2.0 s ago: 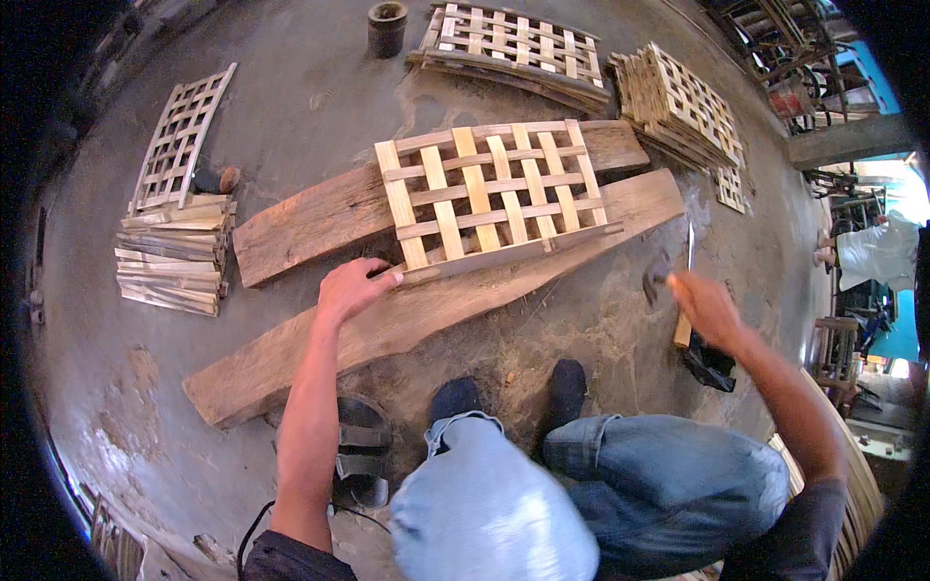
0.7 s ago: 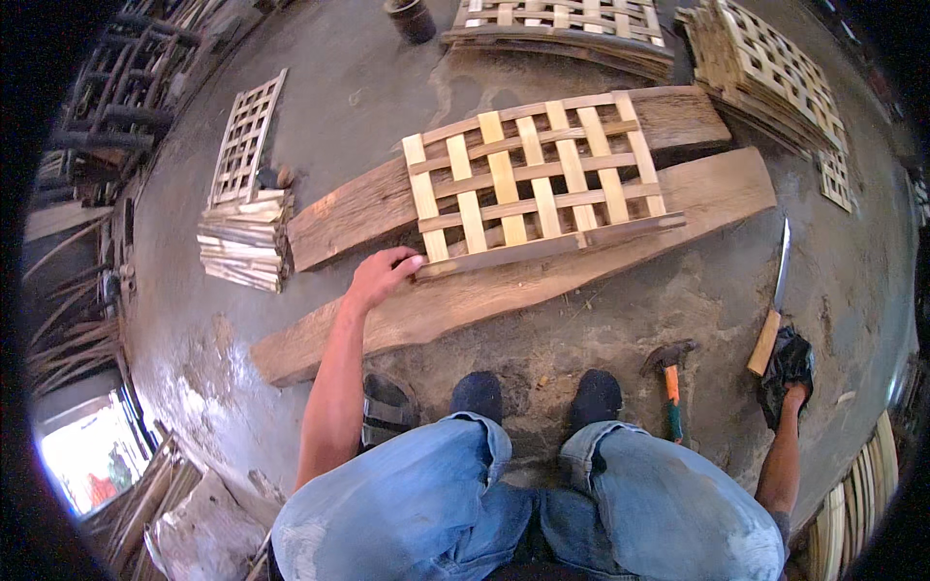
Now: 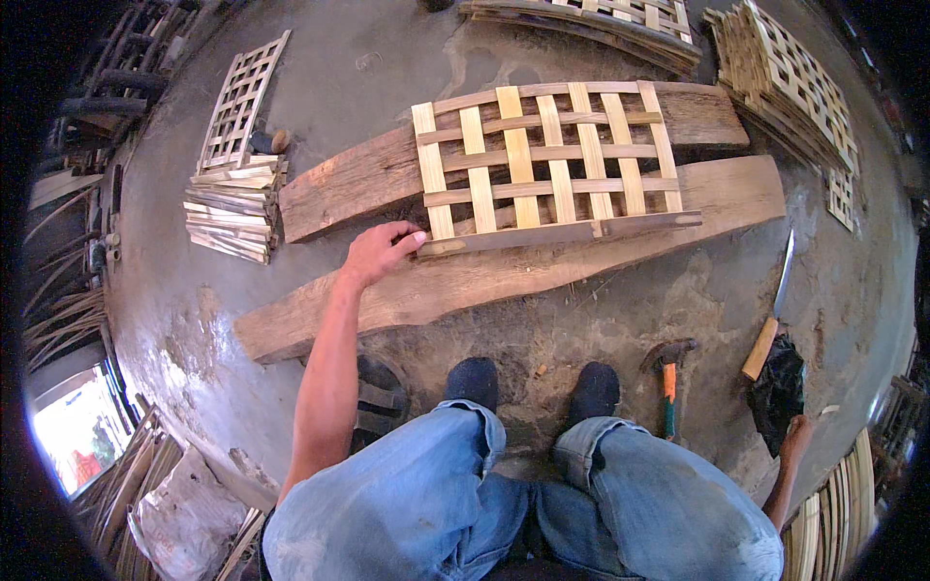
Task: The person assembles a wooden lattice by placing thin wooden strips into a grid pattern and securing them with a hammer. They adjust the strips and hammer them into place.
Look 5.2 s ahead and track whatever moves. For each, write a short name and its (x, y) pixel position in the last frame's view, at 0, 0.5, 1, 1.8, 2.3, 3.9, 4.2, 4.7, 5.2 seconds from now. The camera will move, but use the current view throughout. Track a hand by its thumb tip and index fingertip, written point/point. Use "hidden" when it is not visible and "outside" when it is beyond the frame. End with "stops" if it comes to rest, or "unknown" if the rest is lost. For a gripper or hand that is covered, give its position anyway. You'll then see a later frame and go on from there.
left hand: (423, 238)/(416, 236) (410, 235)/(406, 230) (402, 217)/(395, 204) (514, 224)/(522, 202) (506, 237)/(515, 210) (511, 242)/(504, 228) stops
right hand: (794, 415)/(796, 417) (791, 402)/(790, 403) (695, 297)/(698, 293) (652, 144)/(654, 122) (609, 144)/(611, 125) (708, 239)/(714, 236) (692, 235)/(692, 241) (694, 235)/(695, 235) (702, 236)/(708, 224)

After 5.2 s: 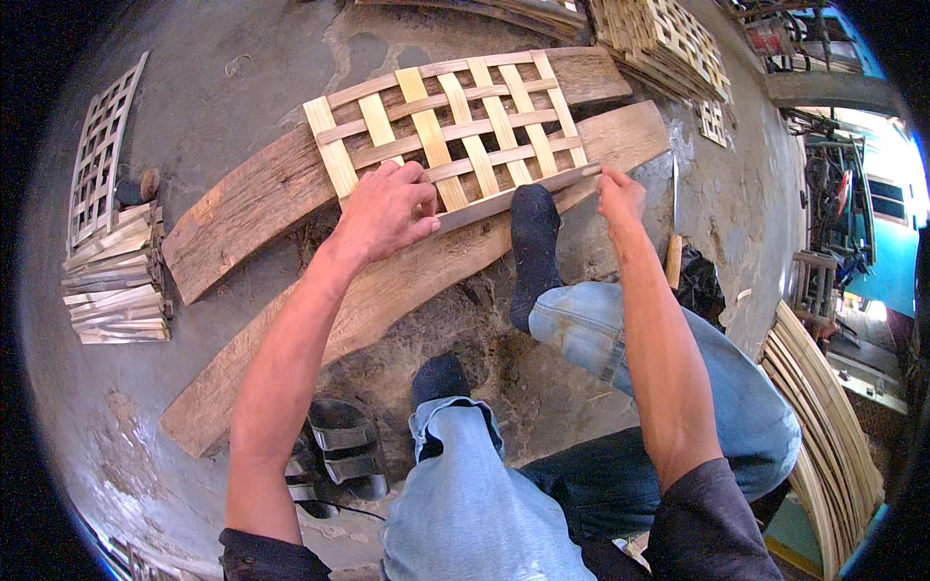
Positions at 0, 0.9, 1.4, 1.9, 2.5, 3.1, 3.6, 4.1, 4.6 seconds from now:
claw hammer with orange and green handle: (605, 290) (605, 290) (605, 290) (605, 290) (605, 290) (605, 290) (605, 290) (605, 290) (610, 308)
left hand: (433, 227)/(422, 213) (429, 223)/(421, 212) (433, 225)/(423, 214) (378, 198)/(373, 182) (457, 231)/(459, 203) (459, 224)/(462, 190) (469, 220)/(467, 188) (457, 222)/(455, 196) (459, 225)/(454, 201)
right hand: (599, 181)/(601, 169) (577, 185)/(572, 171) (489, 214)/(489, 206) (477, 220)/(478, 211) (478, 226)/(479, 212) (477, 225)/(475, 212) (571, 129)/(572, 127) (633, 335)/(643, 325) (617, 346)/(625, 337)

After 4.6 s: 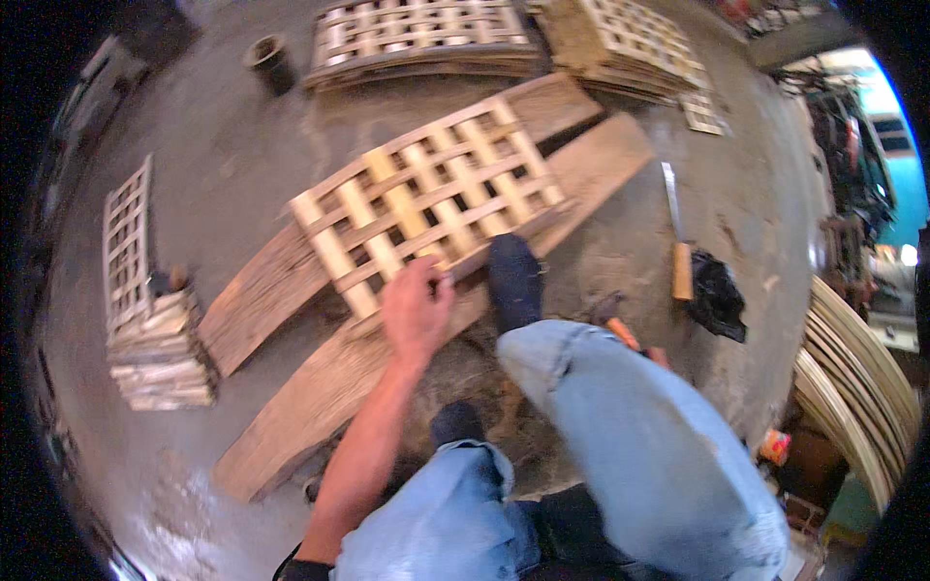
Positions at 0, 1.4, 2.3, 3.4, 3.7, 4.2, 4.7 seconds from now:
claw hammer with orange and green handle: (622, 331) (496, 300) (507, 295) stops
left hand: (452, 281)/(442, 261) (451, 281)/(440, 255) (450, 281)/(436, 252) (438, 297)/(433, 283) (438, 296)/(432, 283) (437, 297)/(427, 280) (423, 285)/(391, 220)
right hand: (640, 365)/(647, 355) (488, 308)/(501, 303) (492, 309)/(504, 295) (492, 316)/(502, 297) (487, 323)/(494, 313) (490, 317)/(497, 305) (491, 315)/(500, 303)

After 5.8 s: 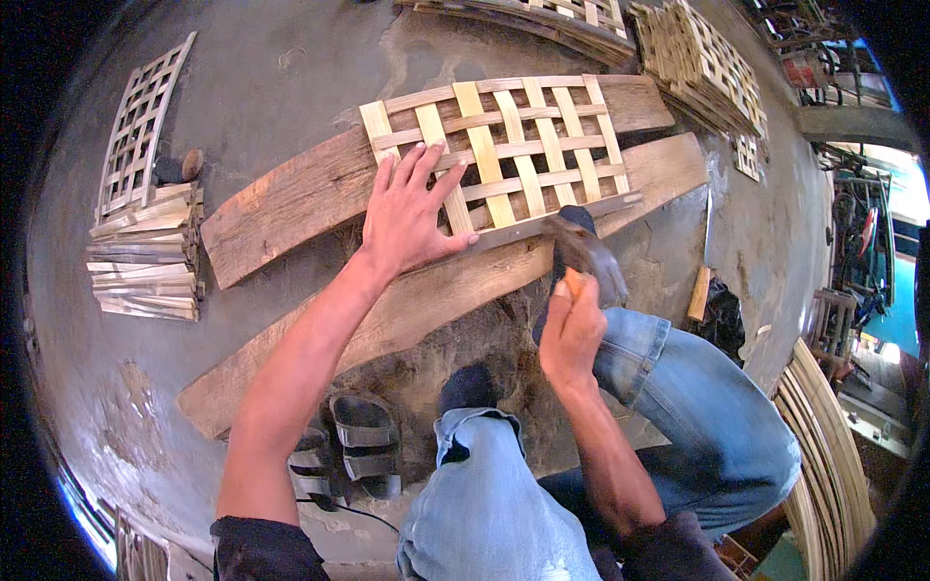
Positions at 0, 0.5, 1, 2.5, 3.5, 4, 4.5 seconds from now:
claw hammer with orange and green handle: (577, 279) (570, 290) (558, 290) (510, 282) (565, 273) (544, 278) (556, 280)
left hand: (473, 235)/(463, 163) (474, 234)/(467, 161) (471, 232)/(466, 162) (466, 231)/(466, 162) (478, 250)/(474, 217) (476, 255)/(471, 223) (477, 254)/(469, 223)
right hand: (556, 286)/(565, 273) (544, 294)/(551, 277) (535, 287)/(537, 278) (506, 303)/(519, 289) (551, 283)/(559, 271) (539, 282)/(540, 279) (547, 286)/(548, 279)

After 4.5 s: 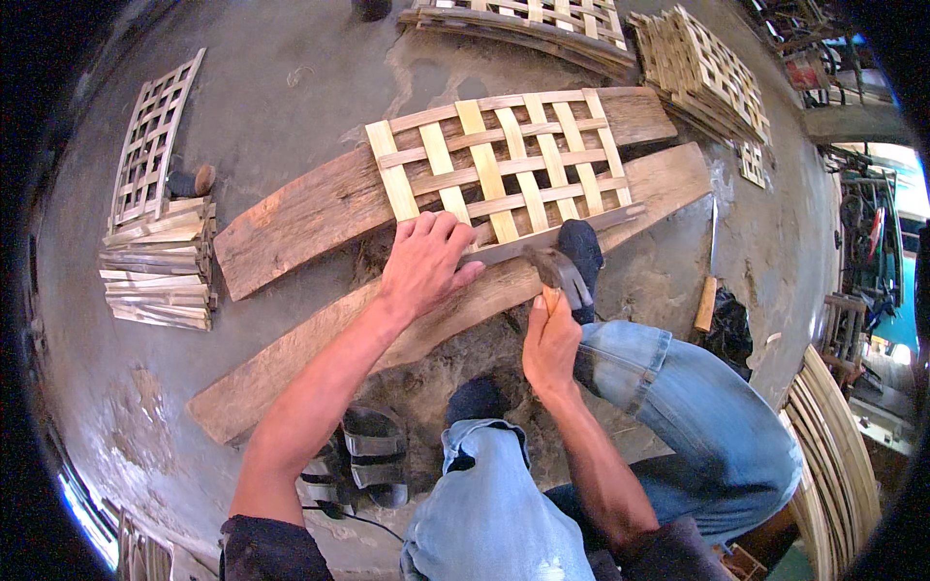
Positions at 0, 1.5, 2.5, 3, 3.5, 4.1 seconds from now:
claw hammer with orange and green handle: (554, 293) (511, 311) (556, 305) (561, 309) (553, 310) (510, 297)
left hand: (476, 270)/(468, 240) (472, 267)/(462, 237) (492, 267)/(486, 246) (489, 265)/(483, 250) (489, 267)/(482, 250) (456, 271)/(469, 240)
right hand: (544, 299)/(546, 292) (511, 316)/(518, 305) (534, 301)/(536, 294) (537, 306)/(543, 295) (527, 312)/(531, 298) (505, 309)/(516, 299)

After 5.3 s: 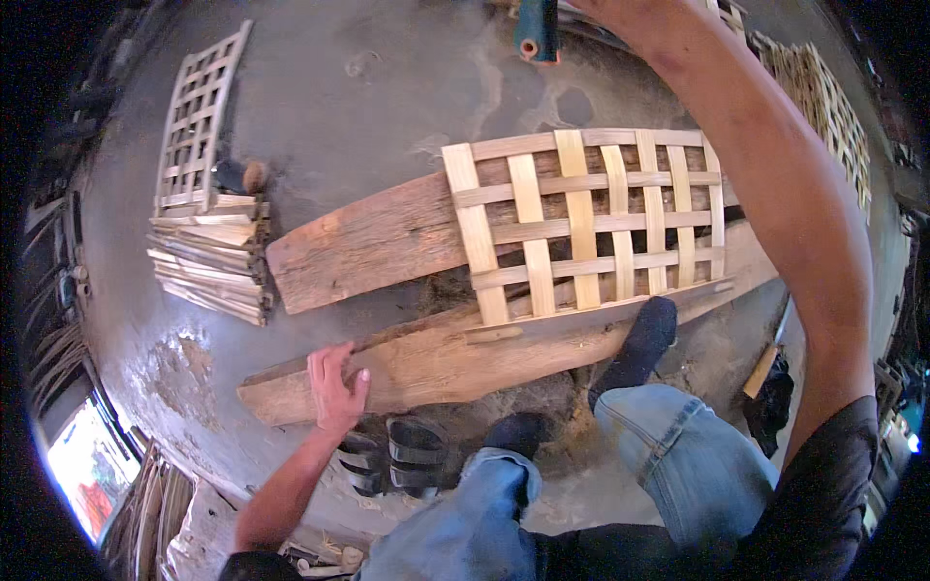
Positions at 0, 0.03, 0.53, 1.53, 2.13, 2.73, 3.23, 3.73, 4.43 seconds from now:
claw hammer with orange and green handle: (538, 26) (544, 34) outside (646, 378) (611, 369) (616, 384) (714, 249) (612, 355) (625, 379)
left hand: (351, 356)/(338, 330) (363, 369)/(347, 343) (372, 360)/(354, 333) (449, 305)/(445, 282) (564, 307)/(582, 248) (552, 303)/(583, 248) (549, 301)/(584, 246) (552, 296)/(583, 245) (553, 293)/(572, 247)

